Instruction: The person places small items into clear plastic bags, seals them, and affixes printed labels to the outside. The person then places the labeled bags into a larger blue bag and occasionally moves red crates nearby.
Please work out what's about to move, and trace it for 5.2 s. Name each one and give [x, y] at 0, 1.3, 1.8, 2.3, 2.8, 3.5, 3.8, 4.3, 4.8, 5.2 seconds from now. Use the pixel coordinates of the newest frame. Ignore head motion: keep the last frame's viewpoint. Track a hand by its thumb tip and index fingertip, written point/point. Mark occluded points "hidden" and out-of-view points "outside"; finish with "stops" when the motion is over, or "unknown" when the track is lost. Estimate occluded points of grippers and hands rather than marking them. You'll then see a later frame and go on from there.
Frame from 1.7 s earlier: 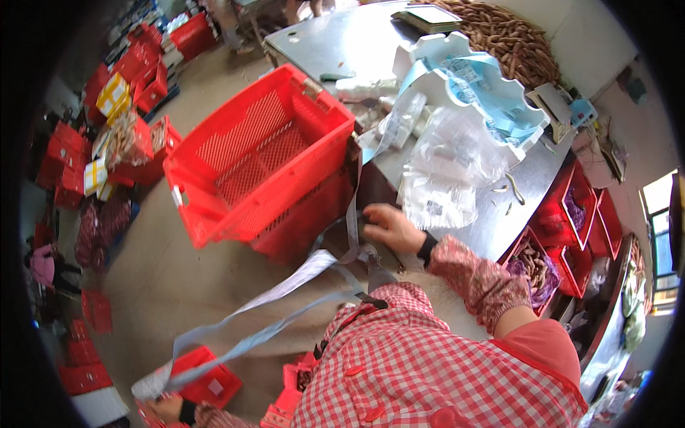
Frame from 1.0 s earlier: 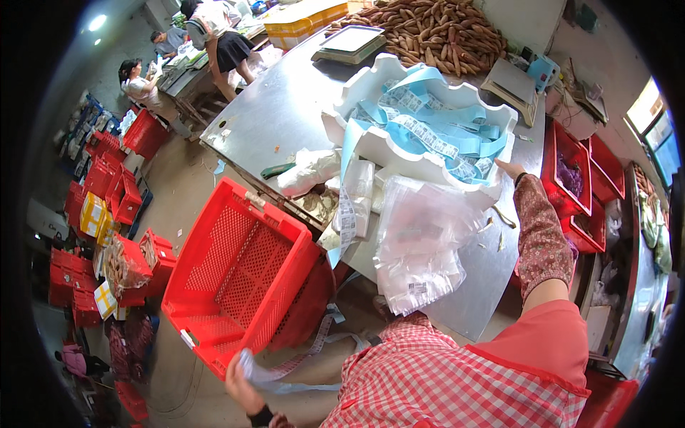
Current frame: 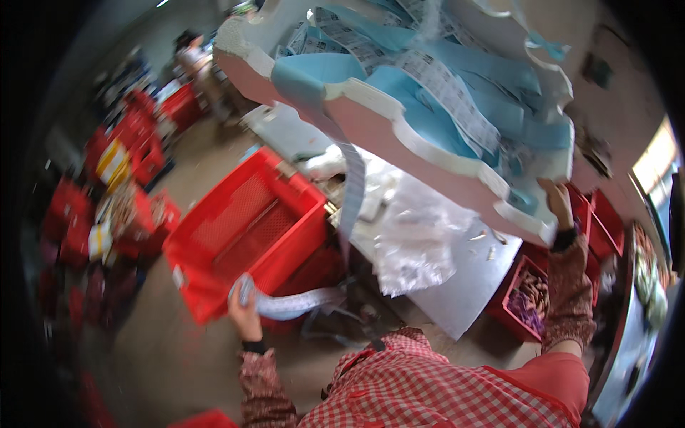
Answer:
white foam box of label strips: [412, 112] [254, 413] [311, 360] [312, 341] stops
blue-backed strip of printed labels: [284, 305] hidden outside hidden [339, 372] [393, 307] [404, 316] [387, 296] stops
right hand: [540, 180]/[540, 189] [306, 382]/[309, 381] [359, 336]/[362, 328] [362, 346]/[369, 332] [352, 384]/[338, 379] [401, 300]/[395, 303] [401, 301]/[401, 299] [399, 291]/[395, 288] stops

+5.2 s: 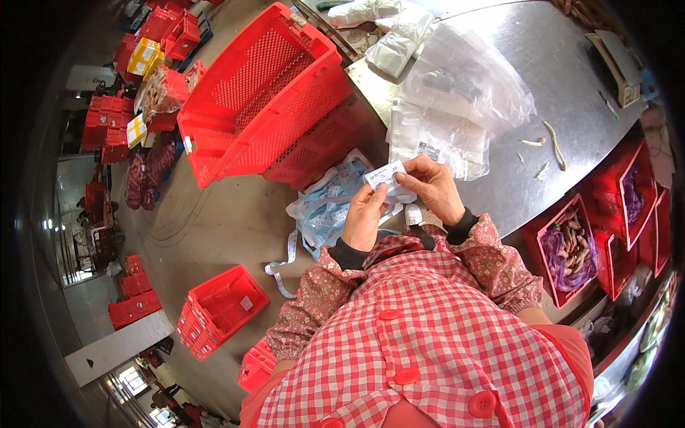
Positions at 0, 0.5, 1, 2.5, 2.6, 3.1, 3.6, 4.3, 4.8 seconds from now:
blue-backed strip of printed labels: [385, 178] [386, 178] [387, 173] [404, 185] [401, 182] [400, 179] [400, 178] [401, 200] [390, 189]
left hand: [381, 185]/[391, 176] [382, 186]/[392, 177] [383, 187]/[387, 178] [398, 189]/[405, 189] [395, 187]/[402, 187] [394, 184]/[405, 188] [394, 185]/[404, 188] [391, 193]/[388, 188] [389, 191]/[385, 185]

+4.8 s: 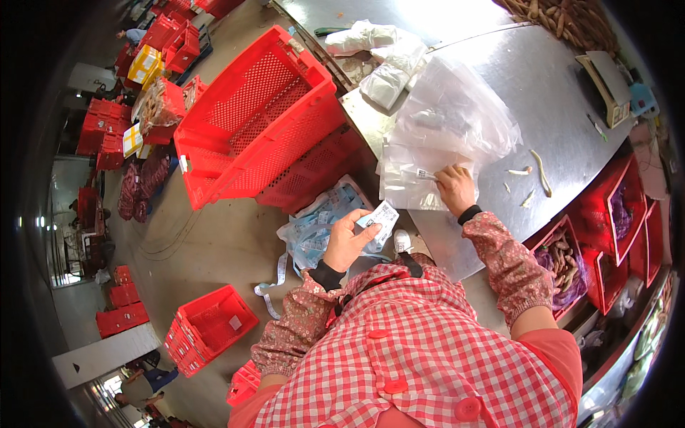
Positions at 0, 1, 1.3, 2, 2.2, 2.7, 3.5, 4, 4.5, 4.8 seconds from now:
blue-backed strip of printed labels: [379, 221] hidden hidden [409, 193] [407, 194] [414, 206] [418, 205] [420, 207] [417, 222] [428, 209]
clear plastic bag: [426, 174] [449, 122] hidden hidden hidden hidden hidden hidden hidden hidden
left hand: [378, 223]/[374, 217] [423, 164]/[419, 158] [432, 180]/[425, 175] [410, 187]/[401, 184] [411, 192]/[403, 186] [424, 206]/[417, 196] [427, 211]/[421, 202] [428, 214]/[422, 205] [421, 223]/[414, 220] [441, 192]/[424, 199]
right hand: [436, 180]/[437, 172] [434, 123]/[435, 95] [432, 133]/[429, 109] [418, 191]/[413, 184] [430, 172]/[429, 164] [442, 166]/[442, 147] [466, 171]/[467, 153] [478, 171]/[480, 153] [532, 190]/[547, 175] [492, 208]/[497, 190]

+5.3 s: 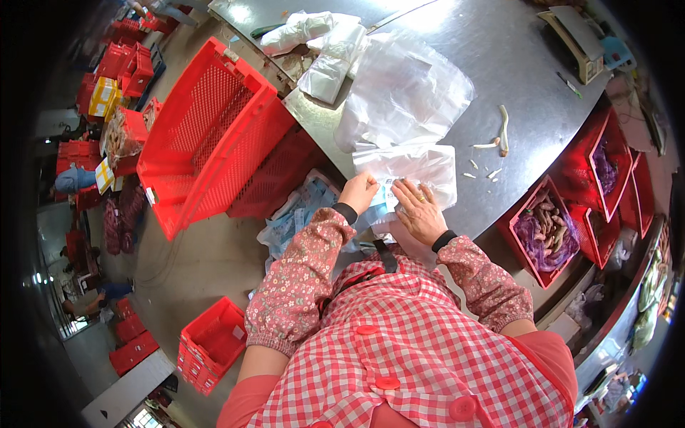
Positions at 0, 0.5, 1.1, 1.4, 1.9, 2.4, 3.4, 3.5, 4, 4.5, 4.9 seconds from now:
blue-backed strip of printed labels: [381, 201] [381, 205] [318, 221] [307, 209] [384, 198] [391, 208] [393, 213] [391, 208] [389, 211] [398, 208] [390, 210]
left hand: [381, 185]/[373, 187] [381, 213]/[373, 211] [321, 222]/[312, 212] [289, 186]/[284, 169] [378, 198]/[381, 194] [396, 176]/[383, 187] [393, 177]/[385, 187] [386, 179]/[379, 189] [392, 194]/[395, 192] [400, 184]/[392, 183] [396, 200]/[383, 194]
right hand: [400, 213]/[396, 187] [405, 211]/[402, 183] [450, 89]/[456, 68] [348, 259]/[333, 252] [393, 223]/[390, 210] [418, 207]/[422, 192] [410, 211]/[407, 188] [409, 214]/[404, 191] [405, 204]/[404, 196] [417, 205]/[418, 180] [408, 214]/[406, 188]

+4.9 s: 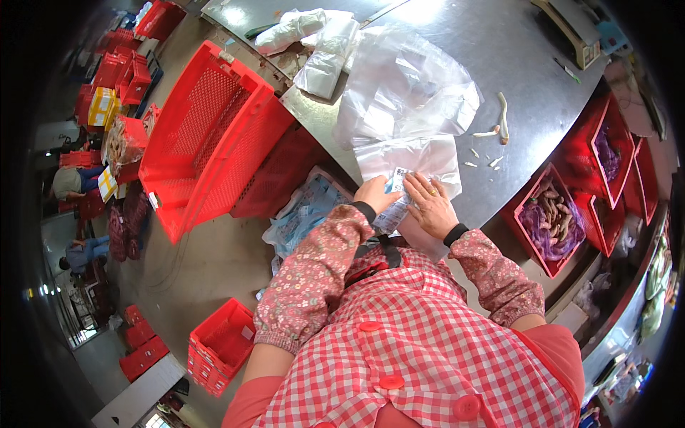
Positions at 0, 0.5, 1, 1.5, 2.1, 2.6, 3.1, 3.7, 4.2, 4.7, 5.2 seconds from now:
blue-backed strip of printed labels: [393, 203] [398, 212] [390, 200] [403, 219] [389, 209] [398, 213] [390, 203] [389, 210] [382, 227] [387, 208] [394, 202]
clear plastic bag: [410, 163] [407, 139] [410, 104] hidden hidden hidden hidden hidden hidden hidden hidden
clear plastic bag: hidden hidden [411, 164] [414, 168] [411, 133] hidden hidden hidden hidden hidden hidden
clear plastic bag: hidden hidden hidden hidden [418, 174] [418, 174] [407, 137] [408, 115] hidden hidden hidden
clear plastic bag: hidden hidden hidden hidden hidden hidden [417, 185] [417, 185] [413, 171] [408, 116] hidden
left hand: [398, 193]/[385, 187] [397, 206]/[397, 201] [384, 176]/[375, 174] [400, 219]/[397, 203] [389, 176]/[380, 177] [398, 213]/[387, 205] [395, 180]/[393, 176] [392, 199]/[378, 198] [384, 219]/[379, 216] [389, 180]/[383, 183] [395, 197]/[384, 193]
right hand: [411, 206]/[407, 180] [433, 138]/[436, 130] [406, 202]/[400, 180] [416, 189]/[410, 177] [403, 203]/[396, 182] [413, 200]/[405, 179] [434, 144]/[432, 132] [411, 209]/[396, 186] [416, 187]/[410, 178] [402, 207]/[398, 187] [412, 208]/[401, 187]

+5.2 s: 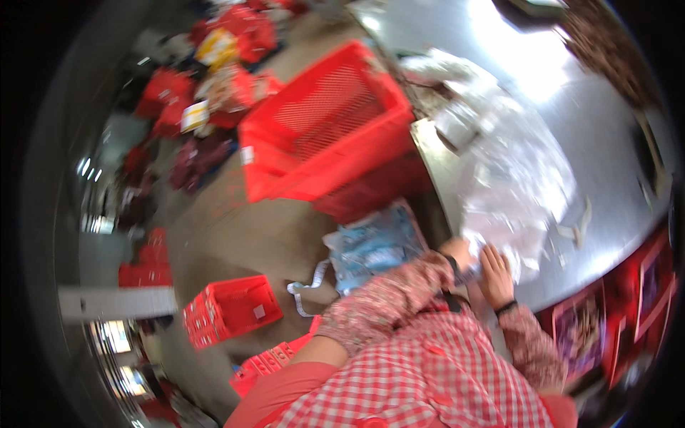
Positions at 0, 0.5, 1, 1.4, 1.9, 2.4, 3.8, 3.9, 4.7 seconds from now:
blue-backed strip of printed labels: [471, 262] [480, 273] [482, 262] [473, 267] [475, 272] [480, 286] [471, 268] [472, 268] [471, 274]
clear plastic bag: [503, 244] [505, 242] [505, 196] hidden hidden hidden hidden hidden hidden
clear plastic bag: hidden hidden [505, 249] [505, 249] [505, 249] [503, 245] [518, 191] stops
left hand: [475, 258]/[466, 251] [477, 279]/[475, 271] [489, 244]/[483, 241] [474, 251]/[472, 251] [480, 262]/[476, 257] [485, 287]/[488, 280] [482, 252]/[479, 247] [482, 254]/[478, 248] [479, 260]/[471, 259]
right hand: [485, 273]/[484, 252] [505, 259]/[507, 252] [497, 260]/[497, 243] [486, 276]/[488, 255] [487, 276]/[488, 255] [502, 271]/[504, 253] [508, 259]/[513, 246] [508, 260]/[512, 249] [501, 259]/[504, 257]

